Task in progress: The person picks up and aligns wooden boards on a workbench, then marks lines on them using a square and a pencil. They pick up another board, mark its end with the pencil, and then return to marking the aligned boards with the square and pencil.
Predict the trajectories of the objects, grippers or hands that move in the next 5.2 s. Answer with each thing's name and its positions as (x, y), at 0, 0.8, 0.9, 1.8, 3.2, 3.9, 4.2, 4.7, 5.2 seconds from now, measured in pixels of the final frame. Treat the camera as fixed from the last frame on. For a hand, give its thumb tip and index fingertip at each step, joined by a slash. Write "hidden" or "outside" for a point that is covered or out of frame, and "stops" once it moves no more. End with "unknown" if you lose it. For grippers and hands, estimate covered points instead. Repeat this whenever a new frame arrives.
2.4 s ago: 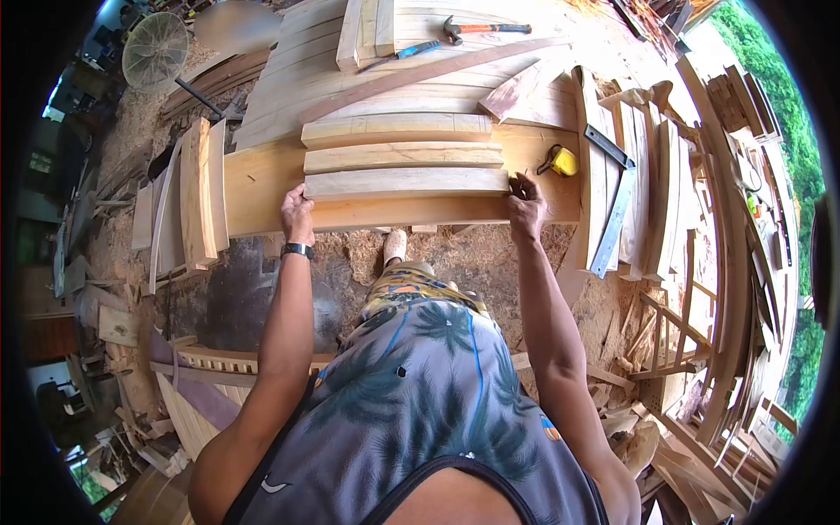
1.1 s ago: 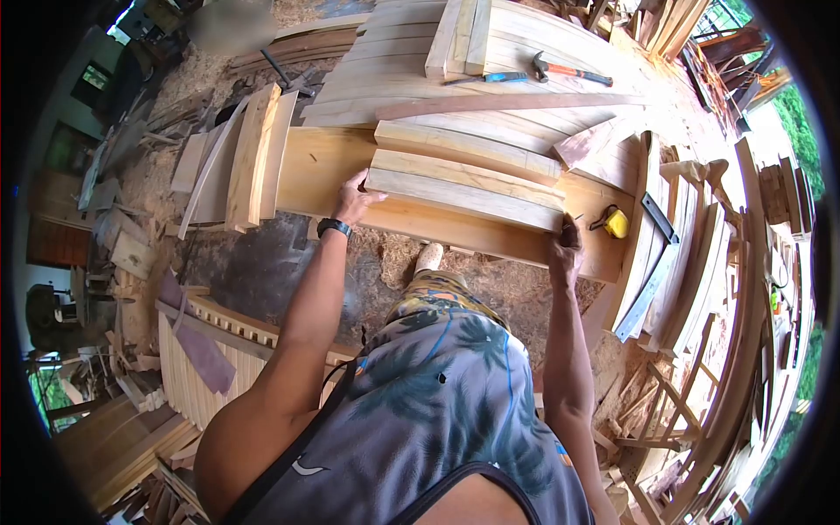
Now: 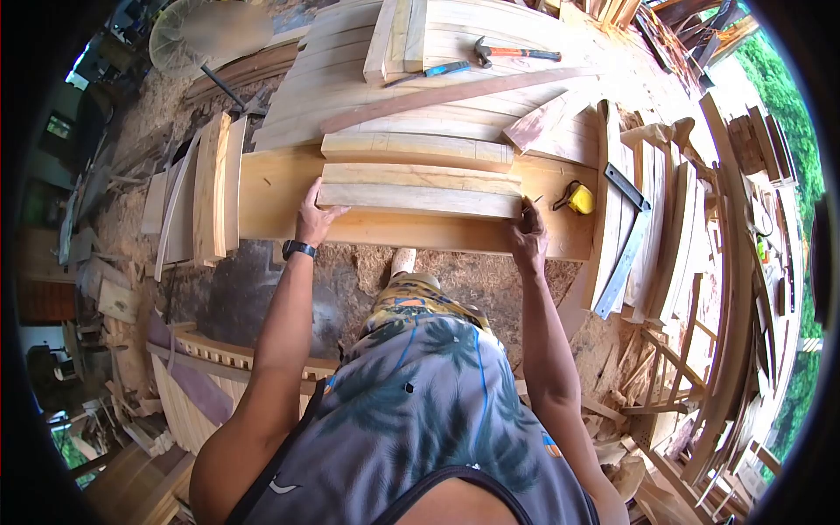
short grayish wooden board: (420, 199) (420, 200) (420, 198) (420, 201) (416, 227) (417, 224) (414, 225) (405, 207) (421, 223)
short yellowish wooden board: (423, 177) (422, 177) (421, 176) (420, 177) (415, 203) (414, 199) (415, 202) (402, 180) (419, 201)
small pencil: (537, 201) (536, 201) (536, 200) hidden (509, 190) (505, 192) hidden hidden hidden
left hand: (347, 204)/(321, 174) (346, 204)/(317, 181) (341, 199)/(320, 178) (344, 205)/(319, 159) (339, 215)/(334, 205) (331, 201)/(327, 211) (326, 198)/(321, 205) (321, 185)/(325, 189) (334, 198)/(342, 203)
right hand: (510, 215)/(522, 196) (511, 221)/(524, 196) (510, 221)/(524, 195) (508, 220)/(529, 179) (503, 240)/(498, 193) (495, 229)/(492, 193) (506, 232)/(504, 194) (499, 332)/(520, 292) (510, 359)/(539, 341)

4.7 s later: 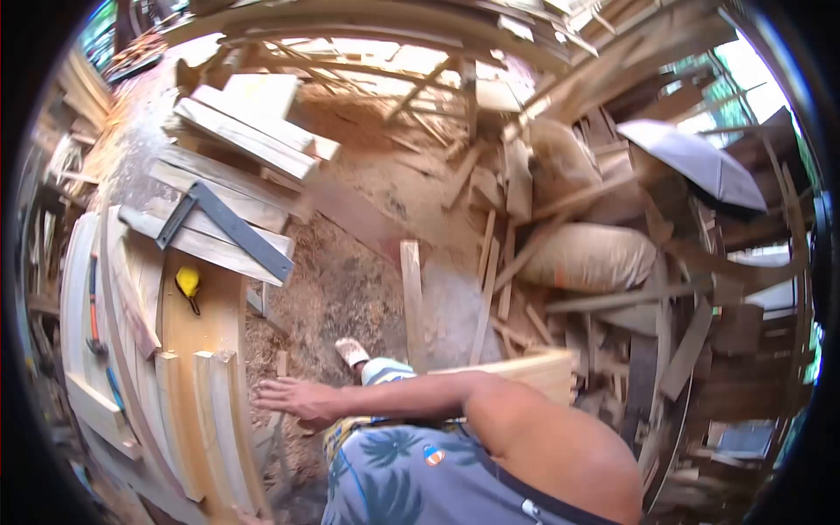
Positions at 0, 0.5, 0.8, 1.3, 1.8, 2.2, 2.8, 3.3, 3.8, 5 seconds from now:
short grayish wooden board: (228, 433) (236, 426) (237, 431) (244, 436) (244, 436) (244, 436) (238, 443) (240, 448) (230, 439) (230, 439)
short yellowish wooden board: (209, 432) (220, 425) (219, 428) (226, 433) (226, 433) (226, 433) (224, 441) (224, 442) (214, 431) (214, 431)
short pale wooden board: (181, 427) (181, 427) (181, 427) (182, 426) (194, 443) (208, 436) (208, 436) (208, 434) (200, 419) (200, 419)
metal try square: (228, 220) (228, 220) (228, 220) (228, 220) (228, 220) (228, 220) (228, 220) (228, 220) (221, 208) (194, 376)
left hand: (226, 499)/(231, 491) (231, 495)/(236, 483) (233, 500)/(247, 507) (189, 505)/(195, 496) (201, 519)/(211, 506) (214, 516)/(221, 501) (226, 513)/(225, 506) (229, 507)/(230, 502) (197, 494)/(192, 490) (159, 426)/(149, 430)
right hand: (302, 400)/(257, 386) (337, 378)/(316, 347) (272, 382)/(239, 357) (168, 353)/(170, 333) (173, 384)/(178, 366) (192, 361)/(195, 347) (193, 361)/(197, 348) (195, 364)/(194, 350) (258, 271)/(256, 228) (252, 397)/(237, 372)

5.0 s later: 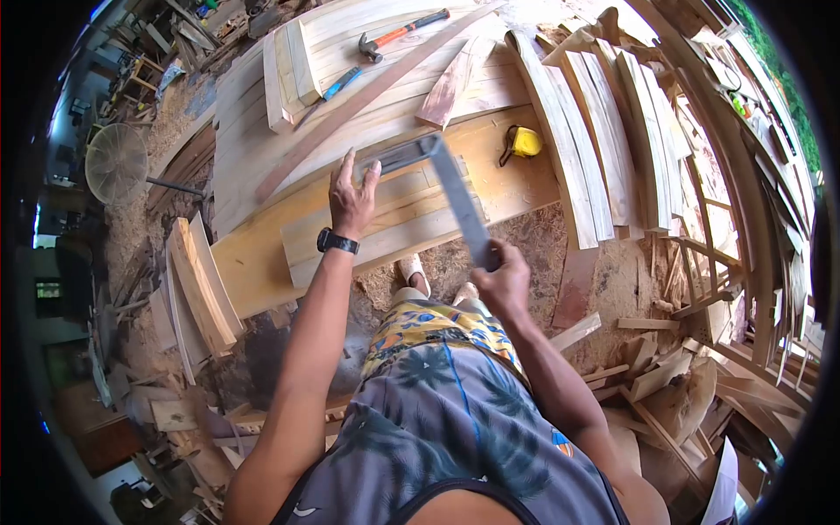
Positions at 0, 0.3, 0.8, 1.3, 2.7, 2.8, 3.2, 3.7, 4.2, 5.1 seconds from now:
metal try square: (454, 186) (423, 198) (421, 203) (425, 214) stops
small pencil: hidden hidden (467, 247) (456, 206) (433, 189) (433, 190) (433, 192) (443, 198) (433, 188) (436, 199)
left hand: (377, 161)/(353, 146) (380, 168)/(357, 158) (390, 173)/(361, 166) stops
right hand: (479, 265)/(492, 238) (447, 271)/(459, 244) (448, 268)/(458, 247) (462, 215)/(455, 202) (440, 196)/(436, 191) (441, 196)/(436, 191) (442, 201)/(436, 196) (449, 201)/(444, 202) (440, 186)/(435, 186) (446, 201)/(440, 203)

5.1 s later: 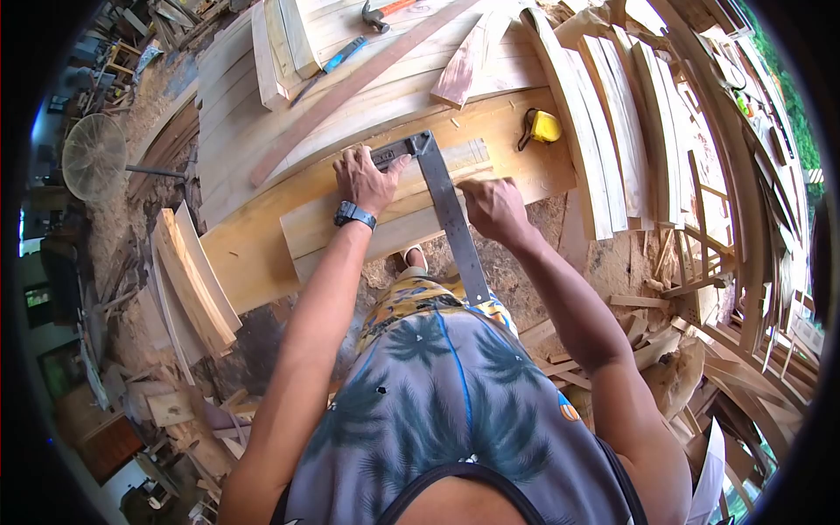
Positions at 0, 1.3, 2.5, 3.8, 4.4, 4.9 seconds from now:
metal try square: (444, 199) (473, 194) stops
small pencil: (459, 186) (534, 233) (539, 157) (494, 168) (489, 179) (487, 165)
left hand: (407, 155)/(366, 146) (439, 144)/(405, 133) (444, 153)/(405, 130) (454, 159)/(404, 131) stops
right hand: (471, 189)/(462, 191) (545, 239)/(536, 229) (549, 161)/(539, 152) (502, 169)/(493, 165) (501, 188)/(489, 180) (498, 166)/(491, 166)

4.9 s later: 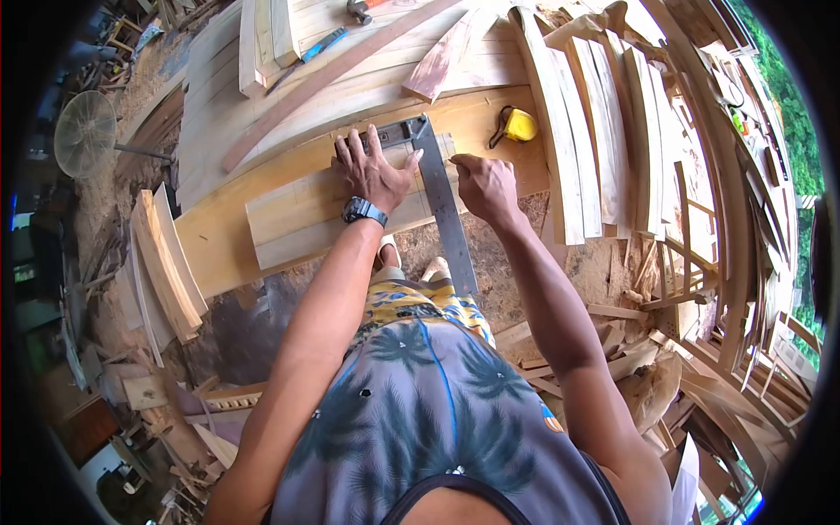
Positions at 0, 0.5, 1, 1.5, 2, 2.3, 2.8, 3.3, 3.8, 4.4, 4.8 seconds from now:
metal try square: (440, 188) (439, 187) (434, 187) (329, 181) (291, 218) (290, 224) (298, 231) stops
small pencil: (451, 160) (486, 239) hidden hidden hidden hidden (323, 238) (297, 215) (295, 210) (301, 225) (318, 262)
left hand: (416, 152)/(370, 121) (417, 152)/(369, 121) (401, 130)/(360, 111) (266, 135)/(241, 115) (267, 179)/(258, 161) (270, 187)/(262, 168) stops
right hand: (462, 161)/(456, 161) (497, 235)/(484, 230) (441, 261)/(447, 253) (361, 300)/(370, 274) (303, 294)/(315, 278) (303, 295)/(318, 280) (329, 252)/(327, 236) (301, 223)/(300, 212) (299, 217)/(298, 207) (306, 237)/(304, 223) (323, 269)/(323, 265)

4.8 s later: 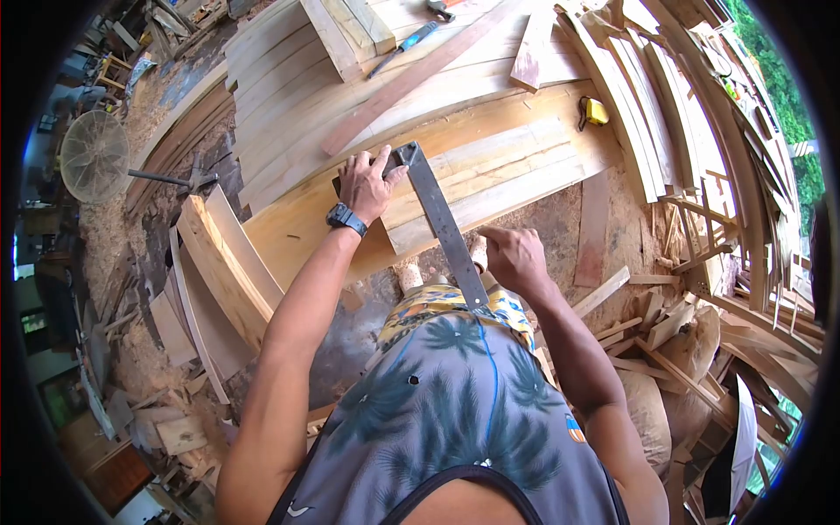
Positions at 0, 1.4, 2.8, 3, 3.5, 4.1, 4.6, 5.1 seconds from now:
metal try square: (437, 206) (450, 202) (454, 204) (454, 204) (455, 188) (571, 165) (647, 119) (649, 122)
small pencil: (480, 232) (460, 176) (486, 236) (519, 276) (568, 269) (613, 172) (671, 149) (678, 146)
left hand: (404, 166)/(386, 143) (420, 159)/(402, 137) (418, 159)/(402, 136) (419, 159)/(403, 136) (417, 150)/(398, 127) (548, 145)/(521, 130) (498, 142)/(462, 136) (512, 138)/(474, 124)
right hand: (492, 237)/(484, 235) (470, 179)/(461, 174) (501, 238)/(488, 236) (532, 277)/(518, 271) (574, 272)/(571, 264) (599, 217)/(611, 175) (652, 163)/(667, 144) (652, 152)/(674, 140)

